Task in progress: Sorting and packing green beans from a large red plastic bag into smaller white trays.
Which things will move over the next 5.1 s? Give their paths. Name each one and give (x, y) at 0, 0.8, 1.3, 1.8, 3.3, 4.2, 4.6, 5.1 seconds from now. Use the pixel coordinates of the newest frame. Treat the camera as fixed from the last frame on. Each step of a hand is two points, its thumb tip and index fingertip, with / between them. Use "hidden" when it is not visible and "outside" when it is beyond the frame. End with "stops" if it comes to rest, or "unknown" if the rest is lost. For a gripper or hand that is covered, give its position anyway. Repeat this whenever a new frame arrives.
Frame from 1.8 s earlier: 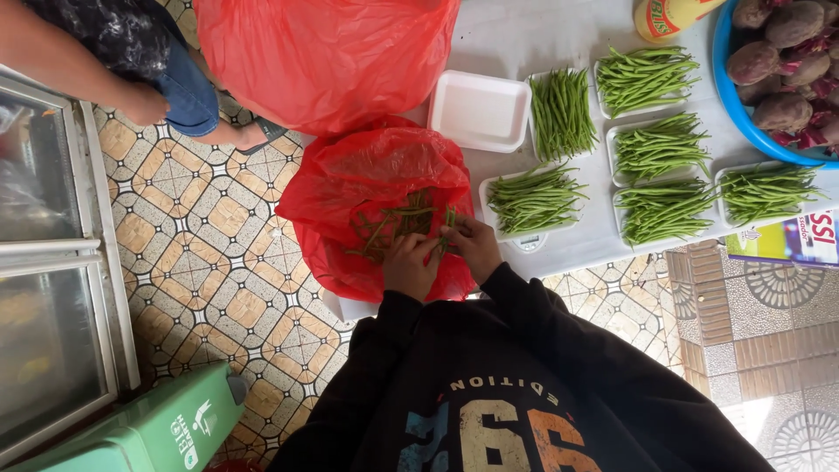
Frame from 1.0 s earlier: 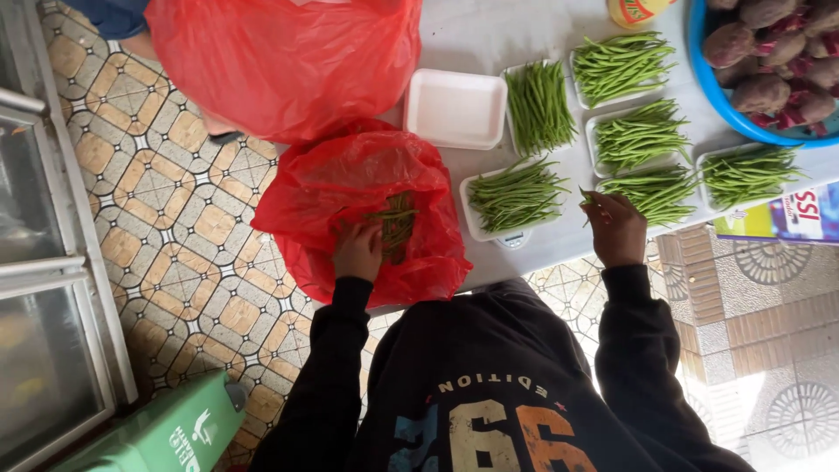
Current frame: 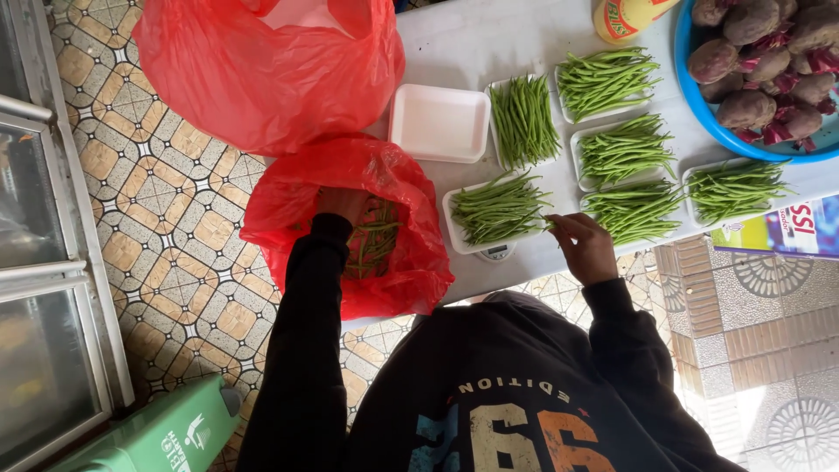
few green beans: (545, 224) (517, 202) (507, 229) (512, 207) hidden hidden hidden hidden
long green bean: hidden (306, 302) (349, 261) (507, 218) (503, 187) (496, 183) hidden hidden
left hand: (366, 187)/(360, 187) (299, 294)/(296, 301) (335, 278)/(329, 285) (504, 254)/(509, 240) (464, 265)/(468, 258) (456, 266)/(460, 258) stops
right hand: (551, 228)/(548, 218) (518, 204)/(513, 194) (504, 211)/(504, 213) (509, 204)/(505, 199) (517, 200)/(513, 197) (505, 187)/(496, 182) (502, 237)/(496, 237) (501, 242)/(496, 244)

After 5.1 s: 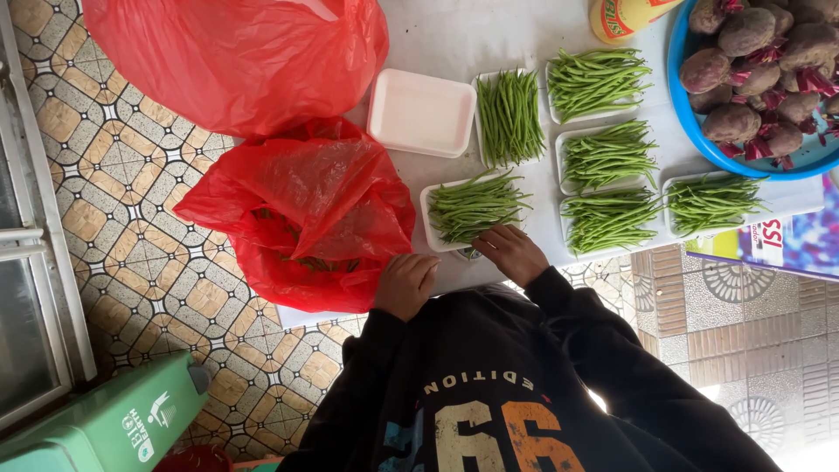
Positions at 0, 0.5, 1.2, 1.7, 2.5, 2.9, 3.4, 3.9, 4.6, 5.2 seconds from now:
left hand: (435, 269)/(439, 261) (436, 269)/(440, 262) (440, 269)/(444, 263) (429, 272)/(432, 266) (432, 268)/(436, 263) (432, 267)/(435, 262) (379, 258)/(381, 249) (344, 186)/(341, 152) (263, 176)/(247, 151) (305, 248)/(309, 233)
right hand: (481, 243)/(476, 244) (479, 237)/(475, 238) (504, 194)/(497, 183) (467, 188)/(460, 182) (490, 170)/(478, 178) (489, 172)/(480, 175) (500, 159)/(494, 157) (320, 287)/(301, 282) (315, 157)/(315, 127) (317, 184)/(327, 184)

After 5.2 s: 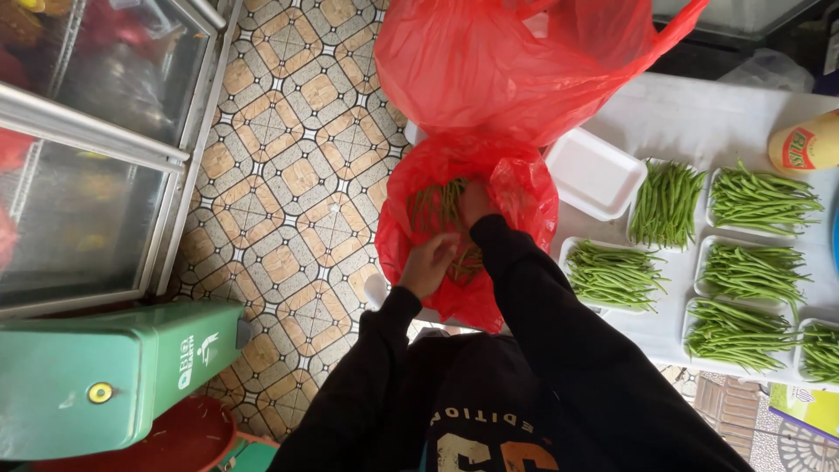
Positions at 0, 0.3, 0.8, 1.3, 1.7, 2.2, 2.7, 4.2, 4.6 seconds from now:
handful of green beans: hidden (459, 247) (465, 252) (444, 260) (448, 282) (473, 309) (486, 305) (536, 309) (531, 310)
left hand: (457, 246)/(460, 235) (452, 245)/(455, 243) (471, 242)/(481, 240) (446, 251)/(454, 255) (448, 274)/(457, 274) (473, 301)/(481, 300) (488, 298)/(496, 299) (544, 318)/(547, 324) (539, 320)/(542, 325)
right hand: (459, 198)/(467, 201) (472, 231)/(477, 233) (493, 260)/(494, 260) (625, 302)/(630, 298) (639, 299)/(634, 292) (624, 295)/(622, 293) (626, 297)/(626, 297) (638, 256)/(635, 252) (608, 244)/(607, 241)

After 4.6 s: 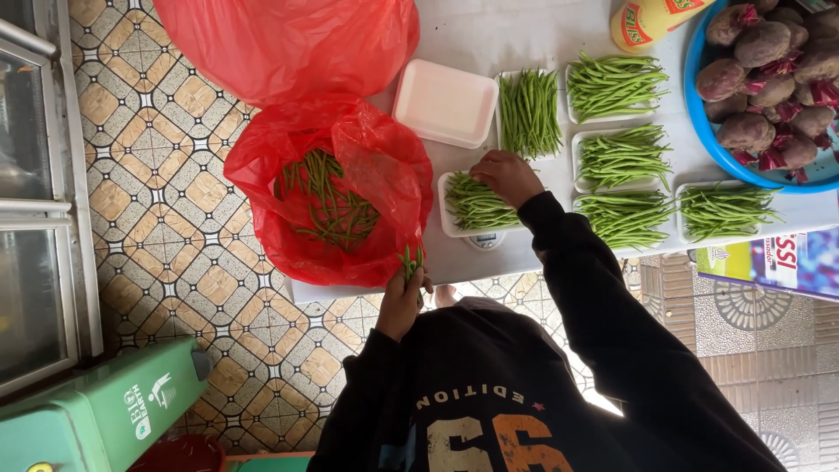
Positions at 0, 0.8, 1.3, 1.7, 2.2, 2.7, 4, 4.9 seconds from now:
handful of green beans: (412, 262) (410, 262) (402, 260) (406, 250) (400, 252) (420, 252) (430, 258) (425, 258)
left hand: (419, 269)/(428, 273) (418, 267)/(425, 271) (411, 265)/(420, 269) (413, 257)/(419, 263) (407, 258)/(415, 263) (427, 258)/(436, 262) (437, 264)/(443, 269) (433, 262)/(440, 268)
right hand: (473, 175)/(471, 173) (494, 164)/(488, 161) (505, 180)/(502, 178) (501, 216)/(498, 216) (497, 214)/(499, 215) (474, 241)/(468, 232) (471, 178)/(472, 176) (485, 166)/(480, 164)

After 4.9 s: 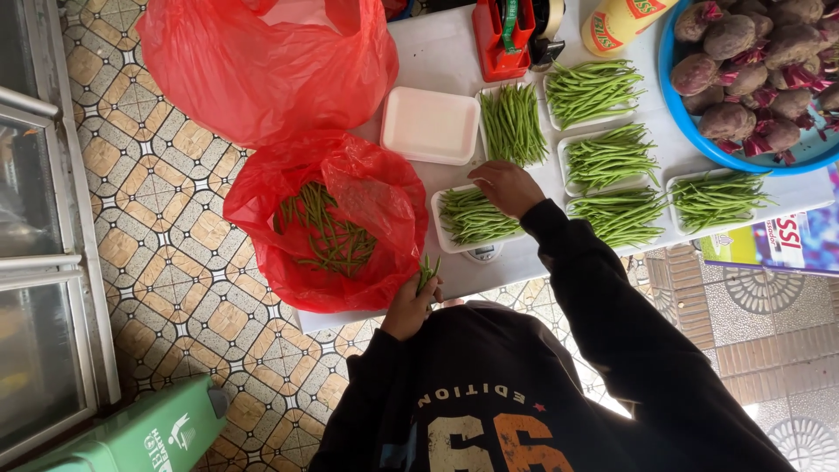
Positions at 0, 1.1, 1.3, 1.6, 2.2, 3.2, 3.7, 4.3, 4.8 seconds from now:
left hand: (434, 279)/(441, 284) (426, 277)/(436, 284) (422, 280)/(432, 286) (422, 281)/(433, 286) (422, 280)/(432, 284) (449, 282)/(457, 288) (444, 285)/(454, 291) stops
right hand: (475, 180)/(470, 178) (488, 236)/(481, 233) (481, 243)/(478, 242) (487, 238)/(485, 238) (499, 242)/(494, 238) (517, 213)/(515, 214) (508, 196)/(515, 185) (470, 195)/(467, 193) (489, 178)/(479, 173)

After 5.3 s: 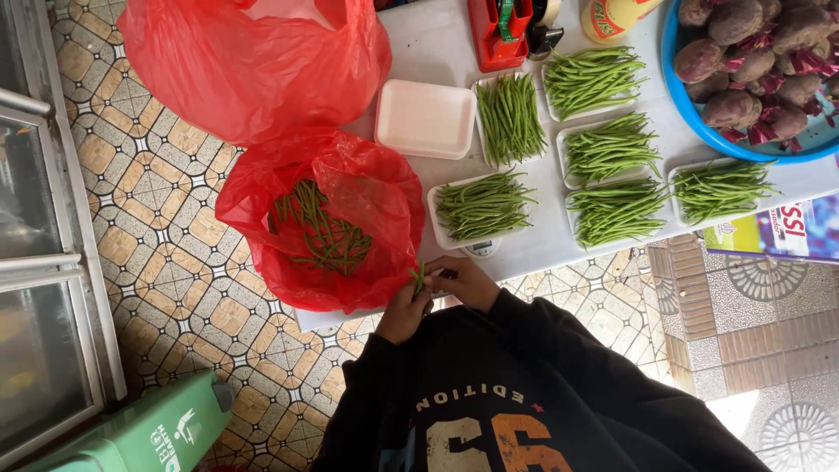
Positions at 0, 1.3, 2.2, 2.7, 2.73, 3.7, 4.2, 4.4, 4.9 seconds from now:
handful of green beans: (419, 278) (422, 283) (419, 280) (415, 284) (415, 284) (421, 283) (438, 293) stops
single green bean: hidden (475, 262) (490, 226) hidden hidden hidden hidden hidden hidden
single green bean: hidden hidden hidden hidden hidden hidden (444, 283) (460, 269) (503, 237)
left hand: (431, 278)/(437, 296) (437, 291)/(448, 295) (437, 278)/(440, 301) (430, 286)/(441, 290) (431, 285)/(441, 295) (435, 287)/(446, 297) (456, 295)/(446, 320) (449, 296)/(455, 306) (446, 296)/(455, 299)
right hand: (424, 280)/(420, 273) (490, 236)/(485, 229) (484, 237)/(483, 221) (482, 236)/(477, 238) (481, 237)/(477, 239) (462, 270)/(455, 259) (443, 288)/(439, 289) (473, 247)/(469, 244) (505, 218)/(498, 212)

